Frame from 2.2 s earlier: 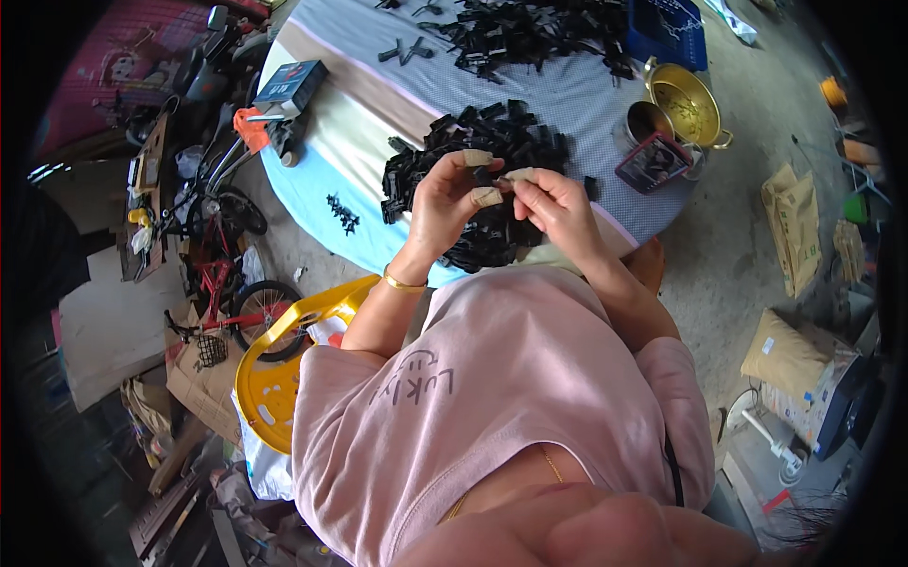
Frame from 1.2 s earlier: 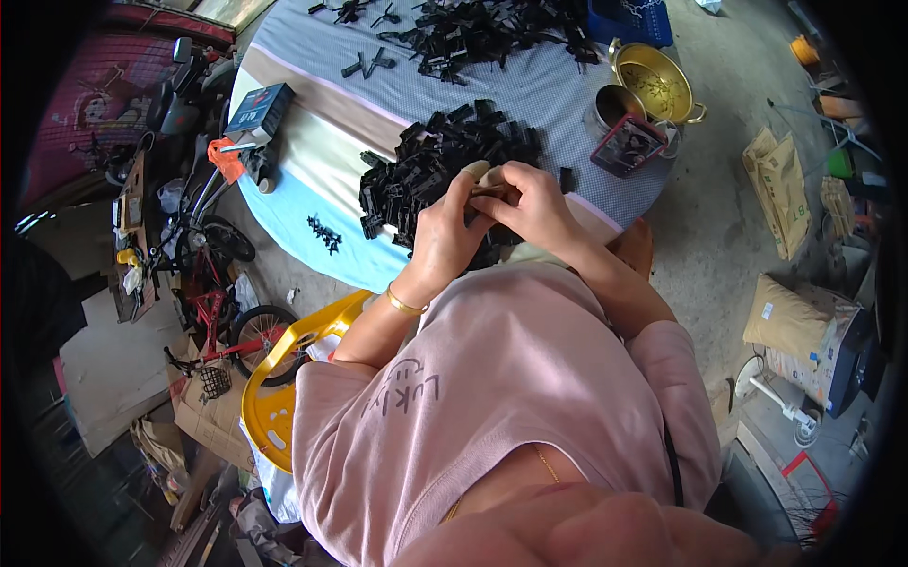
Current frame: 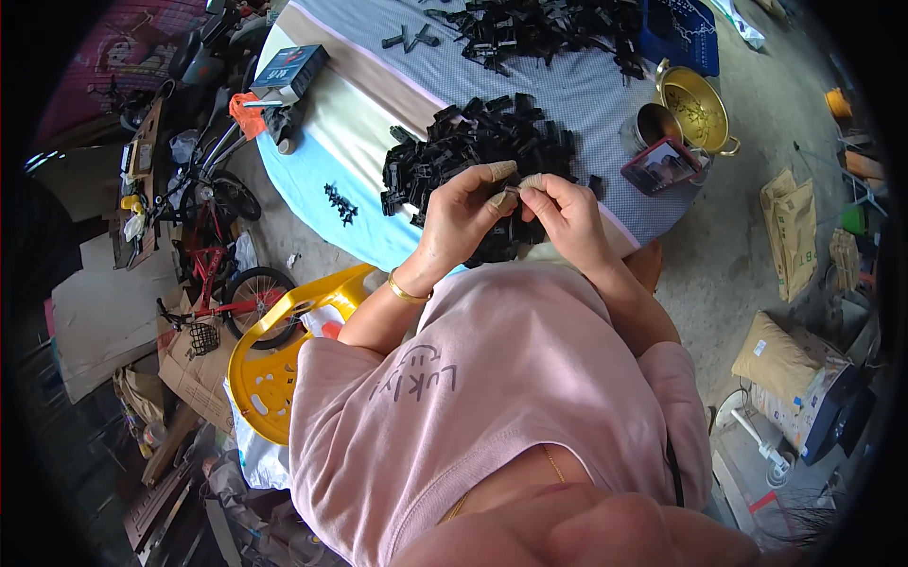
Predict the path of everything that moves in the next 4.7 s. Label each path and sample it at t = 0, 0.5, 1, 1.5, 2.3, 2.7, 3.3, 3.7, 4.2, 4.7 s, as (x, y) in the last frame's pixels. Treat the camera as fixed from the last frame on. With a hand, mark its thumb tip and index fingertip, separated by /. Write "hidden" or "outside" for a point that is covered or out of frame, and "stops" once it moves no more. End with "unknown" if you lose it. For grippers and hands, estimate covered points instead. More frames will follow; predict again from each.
black plastic molded piece: (508, 189) (496, 170) hidden hidden hidden hidden hidden hidden hidden hidden
black plastic molded piece: hidden hidden (503, 64) (461, 103) (495, 161) (495, 173) (512, 174) (504, 185) (520, 225) (498, 187)
left hand: (510, 196)/(508, 173) (493, 180)/(494, 158) (458, 175)/(457, 153) (439, 125)/(440, 108) (513, 181)/(495, 144) (507, 188)/(494, 159) (508, 190)/(492, 147) (507, 202)/(503, 151) (507, 232)/(519, 218) (504, 197)/(489, 178)
right hand: (527, 189)/(521, 193) (504, 168)/(500, 172) (504, 77)/(507, 74) (477, 117)/(480, 118) (518, 169)/(508, 175) (514, 182)/(507, 185) (517, 186)/(517, 173) (516, 195)/(518, 178) (532, 222)/(520, 212) (520, 191)/(512, 188)

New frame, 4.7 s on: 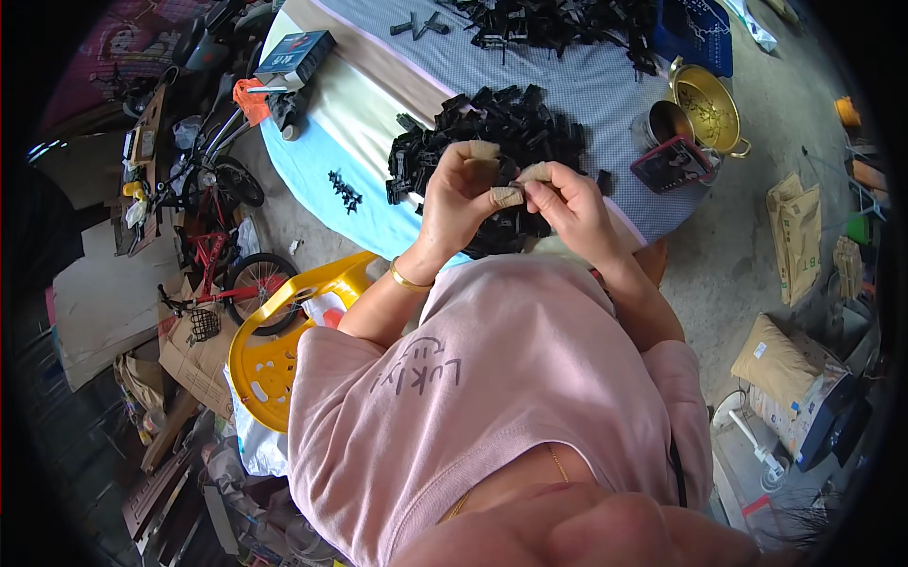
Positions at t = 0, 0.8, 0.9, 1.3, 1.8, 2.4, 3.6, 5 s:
black plastic molded piece: (508, 180) (497, 160) hidden hidden hidden hidden hidden hidden
black plastic molded piece: hidden hidden hidden (545, 52) (513, 69) (495, 173) (506, 168) (523, 184)
left hand: (514, 190)/(499, 170) (497, 172)/(495, 153) (479, 163)/(470, 136) (459, 171)/(454, 146) (462, 148)/(441, 107) (508, 195)/(492, 137) (510, 187)/(507, 147) (525, 205)/(521, 152)
right hand: (531, 185)/(523, 181) (517, 146)/(514, 150) (528, 107)/(530, 106) (549, 68)/(544, 60) (515, 95)/(517, 90) (513, 195)/(517, 189) (534, 177)/(521, 167) (527, 186)/(534, 171)

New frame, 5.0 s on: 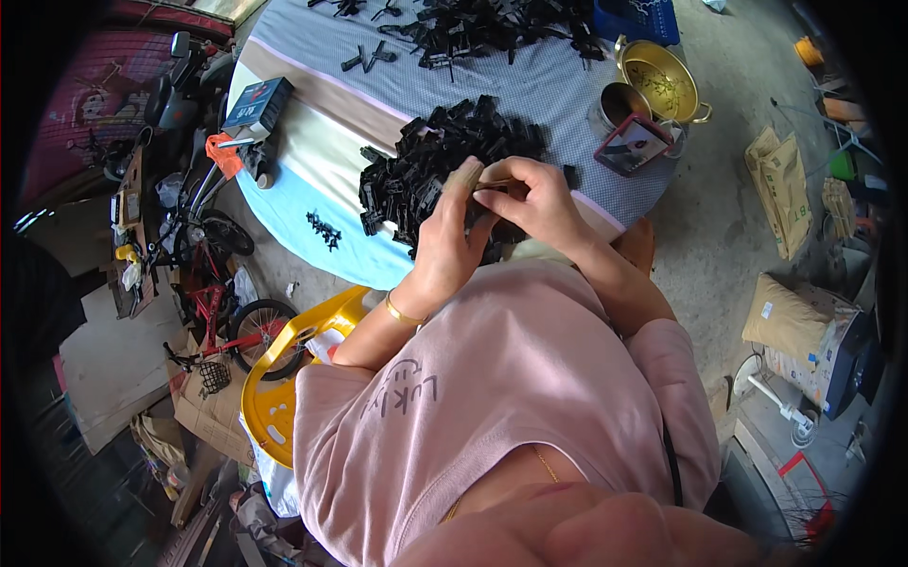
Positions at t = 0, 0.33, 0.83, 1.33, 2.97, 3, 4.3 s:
black plastic molded piece: hidden hidden hidden hidden (459, 163) (462, 167) (467, 195)
left hand: (486, 215)/(470, 166) (473, 233)/(483, 203) (481, 206)/(469, 201) (478, 202)/(470, 180) (461, 176)/(436, 113) (466, 181)/(447, 117) (478, 206)/(465, 168)
right hand: (483, 196)/(487, 181) (500, 193)/(491, 180) (500, 181)/(489, 170) (487, 194)/(485, 200) (466, 169)/(479, 177) (470, 177)/(482, 186) (485, 199)/(484, 204)

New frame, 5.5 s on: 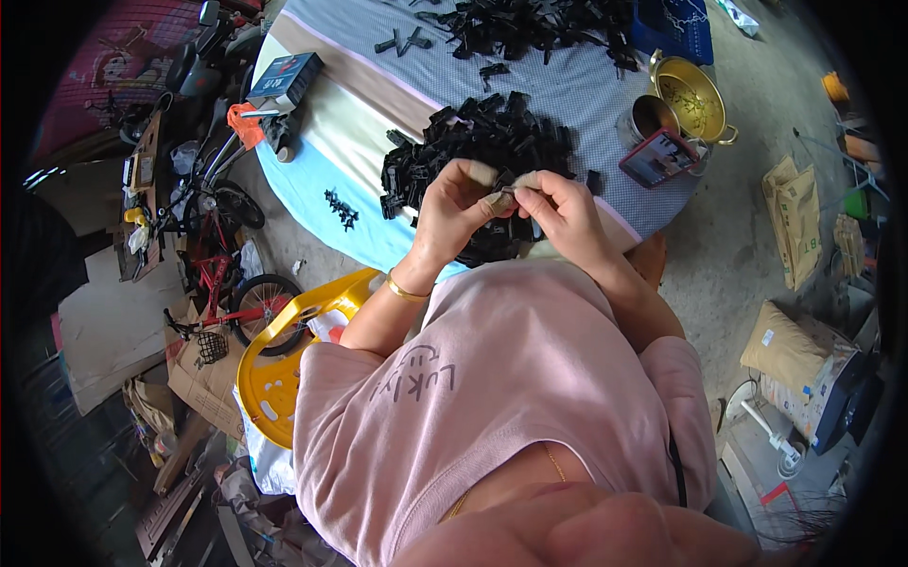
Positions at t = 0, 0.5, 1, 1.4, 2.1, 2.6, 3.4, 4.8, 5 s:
black plastic molded piece: (494, 71) (494, 71) (490, 72) (487, 74) (475, 218) (485, 250) (492, 184) (526, 216) (523, 222)
left hand: (503, 196)/(496, 184) (497, 197)/(495, 181) (460, 184)/(455, 157) (446, 170)/(437, 145) (447, 235)/(502, 186) (458, 260)/(513, 232) (505, 204)/(499, 169) (510, 241)/(511, 182) (498, 241)/(512, 211)
right hand: (523, 191)/(517, 188) (510, 193)/(509, 204) (496, 80)/(494, 65) (496, 77)/(492, 72) (494, 211)/(470, 200) (510, 246)/(485, 239) (522, 195)/(510, 189) (535, 213)/(534, 197) (533, 214)/(529, 202)

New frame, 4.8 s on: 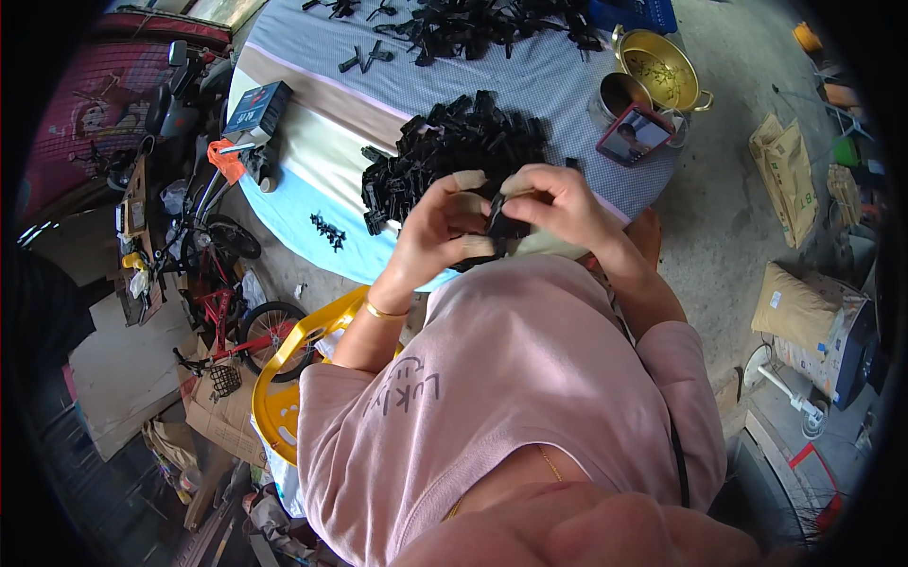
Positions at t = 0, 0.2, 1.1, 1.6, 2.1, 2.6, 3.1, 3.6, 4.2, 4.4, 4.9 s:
black plastic molded piece: (497, 215) (493, 223) (478, 192) hidden hidden hidden hidden hidden hidden hidden hidden
black plastic molded piece: hidden hidden hidden hidden (506, 32) (501, 95) (482, 204) (468, 196) (463, 197) (479, 201) (478, 203)
left hand: (487, 243)/(480, 183) (473, 245)/(485, 212) (478, 203)/(472, 188) (425, 176)/(424, 162) (430, 194)/(429, 167) (447, 165)/(446, 139) (476, 243)/(482, 169) (478, 218)/(471, 177) (476, 204)/(469, 180) (477, 206)/(473, 184) (482, 217)/(463, 171)
right hand: (510, 210)/(506, 195) (507, 212)/(501, 201) (488, 193)/(487, 202) (493, 72)/(501, 67) (504, 34)/(513, 32) (512, 89)/(502, 85) (491, 184)/(484, 177) (492, 183)/(491, 173) (486, 198)/(478, 202) (488, 196)/(482, 206) (495, 197)/(498, 186)

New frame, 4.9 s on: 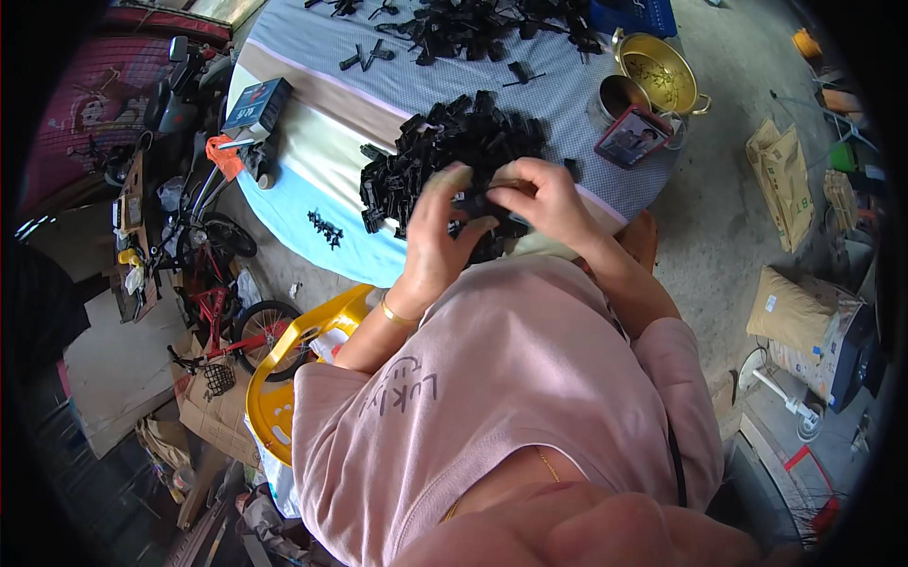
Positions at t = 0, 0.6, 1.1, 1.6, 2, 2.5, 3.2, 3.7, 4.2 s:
black plastic molded piece: (477, 201) (486, 225) (475, 196) (482, 199) hidden hidden hidden hidden hidden
black plastic molded piece: (519, 72) (519, 72) (519, 72) (519, 72) (519, 72) (516, 79) (446, 170) (459, 175) (465, 186)
left hand: (481, 215)/(463, 168) (471, 253)/(481, 214) (474, 203)/(469, 189) (484, 206)/(475, 188) (448, 180)/(445, 156) (442, 186)/(430, 159) (448, 178)/(433, 137) (476, 189)/(463, 161) (477, 195)/(468, 167)
right hand: (494, 195)/(497, 184) (494, 213)/(488, 202) (496, 195)/(492, 195) (493, 198)/(490, 206) (486, 125)/(495, 110) (523, 90)/(526, 88) (479, 194)/(474, 170) (483, 180)/(472, 184) (488, 181)/(477, 186)

